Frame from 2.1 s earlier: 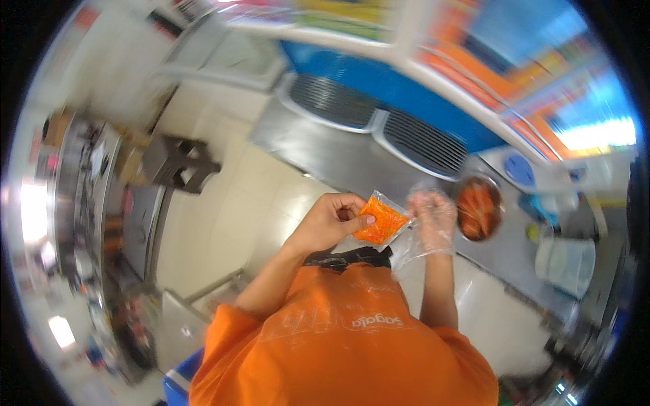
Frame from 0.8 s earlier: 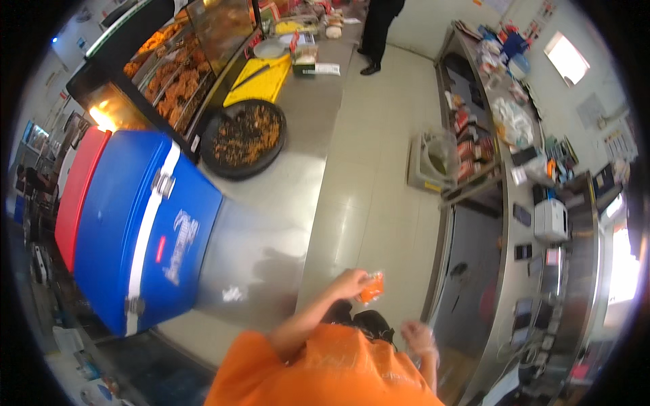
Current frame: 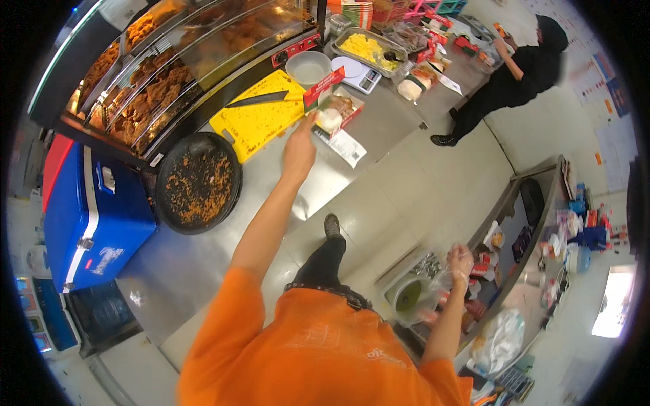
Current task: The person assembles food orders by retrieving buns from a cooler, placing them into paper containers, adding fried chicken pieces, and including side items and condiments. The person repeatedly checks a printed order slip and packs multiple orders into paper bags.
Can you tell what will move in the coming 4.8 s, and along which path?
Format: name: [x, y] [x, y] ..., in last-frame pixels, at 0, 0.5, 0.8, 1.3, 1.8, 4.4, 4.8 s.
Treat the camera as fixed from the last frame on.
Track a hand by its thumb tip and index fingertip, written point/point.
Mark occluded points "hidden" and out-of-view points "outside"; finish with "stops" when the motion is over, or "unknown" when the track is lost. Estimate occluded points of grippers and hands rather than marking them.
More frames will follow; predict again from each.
orange sauce packet: [287, 212] [346, 96] stops
printed order slip: hidden hidden hidden [118, 4] [118, 4] hidden [260, 188]
white wrapped bun: hidden hidden hidden hidden hidden [116, 199] [326, 178]
left hand: [309, 135]/[312, 115] [313, 145]/[299, 141] [323, 139]/[312, 130] [327, 149]/[323, 151] [140, 69]/[112, 81] unknown
right hand: [454, 247]/[453, 248] [416, 189]/[416, 193] [398, 123]/[398, 120] [396, 120]/[392, 122] [415, 108]/[412, 110] [124, 221]/[119, 185] [325, 182]/[335, 167]

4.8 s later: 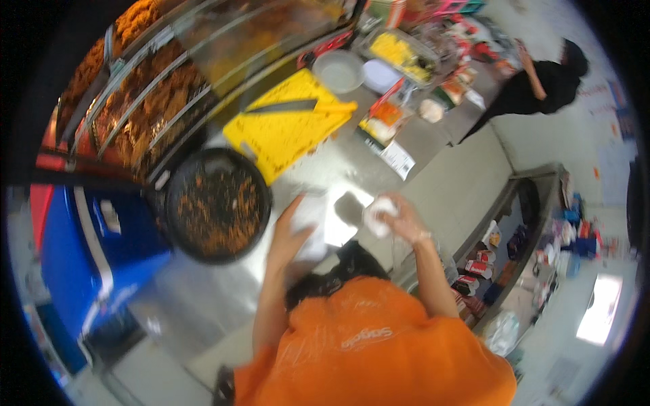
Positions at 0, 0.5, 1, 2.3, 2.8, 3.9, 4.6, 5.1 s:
printed order slip: [311, 225] [328, 201] [331, 200] [331, 200] [331, 200] [331, 200] [331, 200] [302, 201]
white wrapped bun: [380, 216] [328, 169] [328, 169] [328, 169] [328, 169] [326, 169] [379, 205] [343, 193]
purple and pink paper food box: hidden hidden hidden hidden [434, 162] [307, 288] [392, 178] [362, 187]
left hand: [303, 233]/[293, 201] [327, 208]/[307, 195] [230, 66]/[229, 52] [431, 121]/[418, 109] [449, 170]/[437, 165] [304, 298]/[290, 304] [362, 196]/[358, 199] [312, 208]/[286, 189]
right hand: [374, 215]/[380, 196] [352, 181]/[356, 169] [411, 196]/[412, 195] [454, 7]/[449, 1] [444, 171]/[427, 150] [329, 178]/[319, 155] [389, 209]/[371, 193] [351, 218]/[341, 198]

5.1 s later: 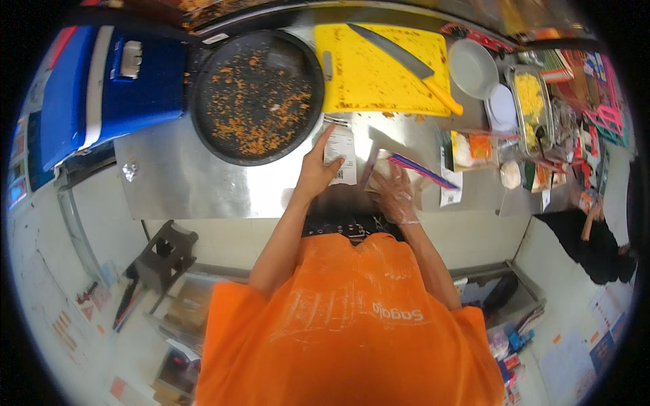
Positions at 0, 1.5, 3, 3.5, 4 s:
printed order slip: [340, 154] [189, 76] outside outside outside
white wrapped bun: [382, 168] hidden hidden hidden [394, 159]
purple and pink paper food box: [401, 175] [409, 156] stops
left hand: [344, 163]/[333, 126] [235, 114]/[177, 67] unknown
right hand: [370, 195]/[376, 170] outside outside outside [541, 58]/[535, 44]

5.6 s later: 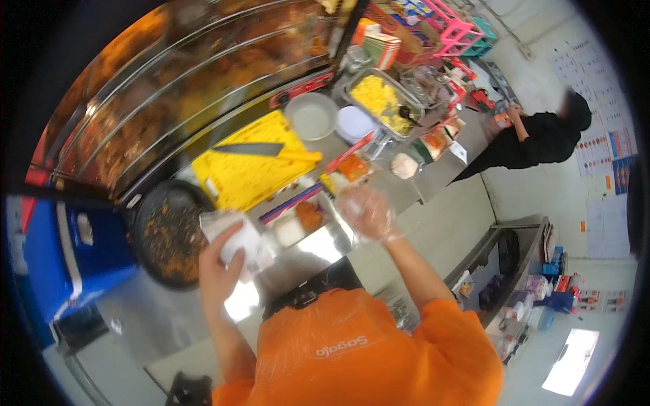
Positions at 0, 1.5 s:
printed order slip: [238, 242] [333, 213]
left hand: [240, 254]/[240, 227] [332, 215]/[325, 204]
right hand: [350, 193]/[349, 183] [403, 124]/[408, 118]

